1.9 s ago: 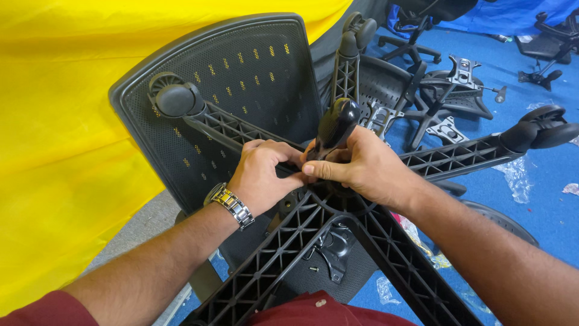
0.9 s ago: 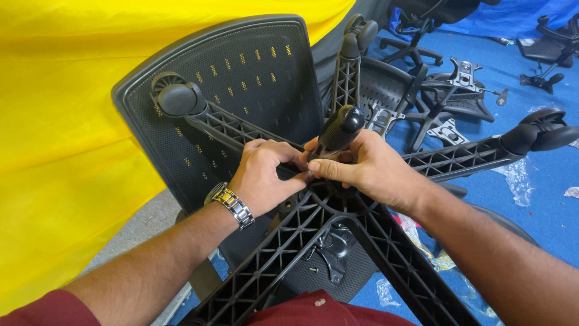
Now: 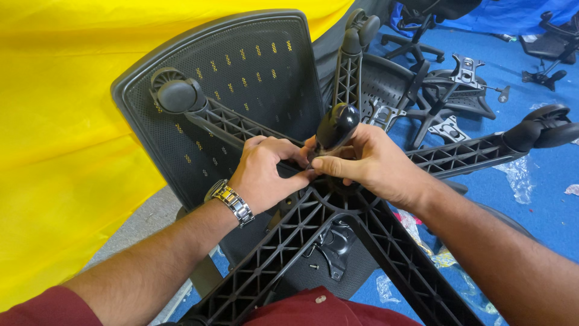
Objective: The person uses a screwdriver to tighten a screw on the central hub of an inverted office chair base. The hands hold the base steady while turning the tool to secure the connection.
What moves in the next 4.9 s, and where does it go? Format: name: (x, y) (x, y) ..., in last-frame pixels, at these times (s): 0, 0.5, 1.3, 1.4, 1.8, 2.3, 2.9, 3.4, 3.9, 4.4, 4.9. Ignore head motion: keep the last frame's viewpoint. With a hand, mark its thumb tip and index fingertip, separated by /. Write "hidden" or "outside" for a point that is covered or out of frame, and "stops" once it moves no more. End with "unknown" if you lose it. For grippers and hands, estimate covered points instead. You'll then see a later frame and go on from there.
right hand: (318, 164)/(307, 151) (318, 164)/(307, 150) (313, 166)/(310, 154) (317, 162)/(309, 139) (314, 162)/(309, 152) (313, 163)/(308, 154) (312, 168)/(308, 151) (312, 167)/(308, 151) (314, 169)/(299, 149) (316, 168)/(304, 143) (307, 169)/(307, 150)

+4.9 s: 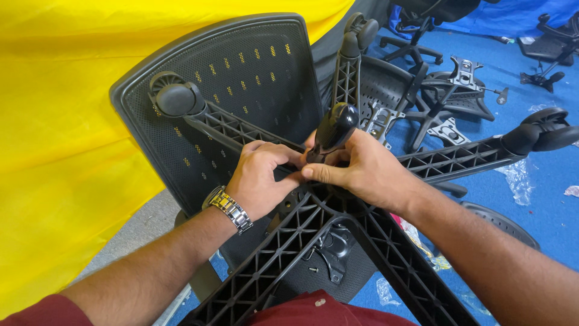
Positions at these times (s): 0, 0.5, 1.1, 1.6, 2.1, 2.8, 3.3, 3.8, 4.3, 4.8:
black-handled screwdriver: (331, 133) (330, 132) (321, 118) (322, 117) (323, 126) (326, 134) (329, 132) (329, 127) (327, 126) (331, 136)
right hand: (306, 173)/(306, 153) (304, 171)/(305, 160) (297, 161)/(304, 140) (294, 164)/(306, 148) (306, 166)/(307, 150) (302, 173)/(302, 152) (304, 173)/(306, 161) (306, 168)/(307, 149) (309, 166)/(300, 153) (309, 169)/(301, 152)

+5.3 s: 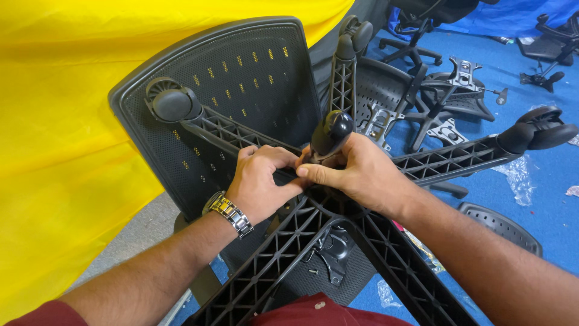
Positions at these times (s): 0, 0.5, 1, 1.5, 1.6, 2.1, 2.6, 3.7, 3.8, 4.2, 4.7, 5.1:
black-handled screwdriver: (327, 139) (326, 136) (316, 129) (323, 129) (327, 130) (329, 137) (320, 129) (328, 135) (327, 133) (325, 134) (320, 124) (317, 116)
right hand: (302, 173)/(300, 165) (306, 172)/(303, 157) (309, 172)/(303, 154) (310, 170)/(303, 150) (307, 170)/(306, 153) (304, 173)/(305, 156) (310, 171)/(305, 149) (307, 174)/(309, 152) (305, 175)/(306, 152) (310, 174)/(312, 160) (310, 169)/(303, 149) (308, 169)/(301, 143)

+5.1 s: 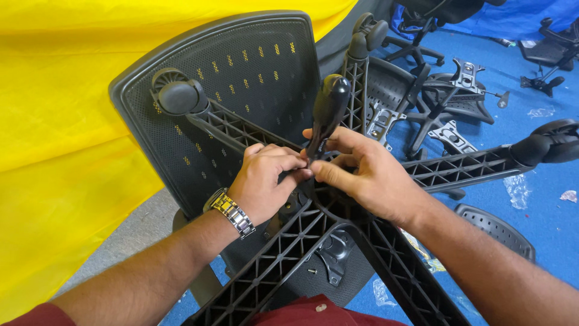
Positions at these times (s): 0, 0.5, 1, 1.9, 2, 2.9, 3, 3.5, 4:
black-handled screwdriver: (327, 116) (337, 124) (327, 126) (325, 120) (325, 118) (327, 125) (323, 121) (324, 123) (332, 123)

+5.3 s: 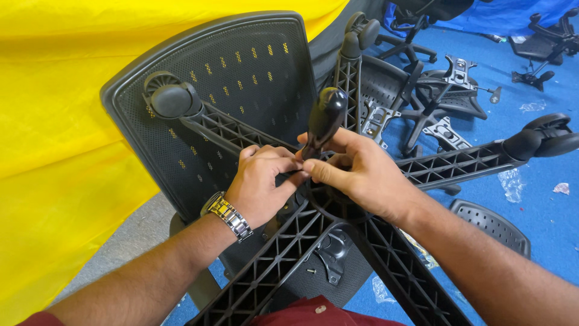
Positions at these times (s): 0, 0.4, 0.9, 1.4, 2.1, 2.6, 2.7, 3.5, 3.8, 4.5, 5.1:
black-handled screwdriver: (324, 123) (327, 123) (325, 121) (327, 122) (330, 131) (323, 131) (324, 131) (323, 131) (335, 138) (315, 139) (312, 136)
right hand: (307, 168)/(303, 143) (302, 164)/(304, 141) (303, 165)/(305, 142) (303, 167)/(303, 147) (305, 172)/(311, 152) (306, 172)/(309, 156) (304, 173)/(306, 155) (311, 174)/(306, 154) (309, 174)/(302, 160) (311, 177)/(301, 150) (313, 177)/(303, 160)

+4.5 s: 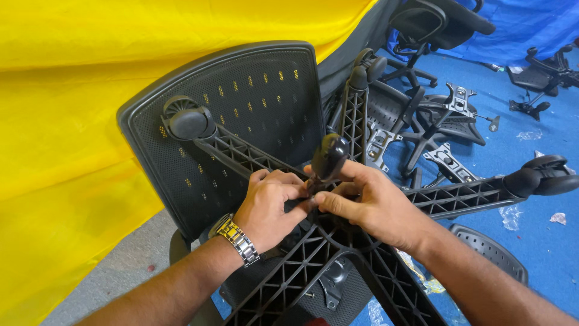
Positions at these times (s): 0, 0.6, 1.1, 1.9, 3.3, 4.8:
black-handled screwdriver: (325, 164) (321, 161) (321, 160) (336, 160) (324, 158) (330, 161)

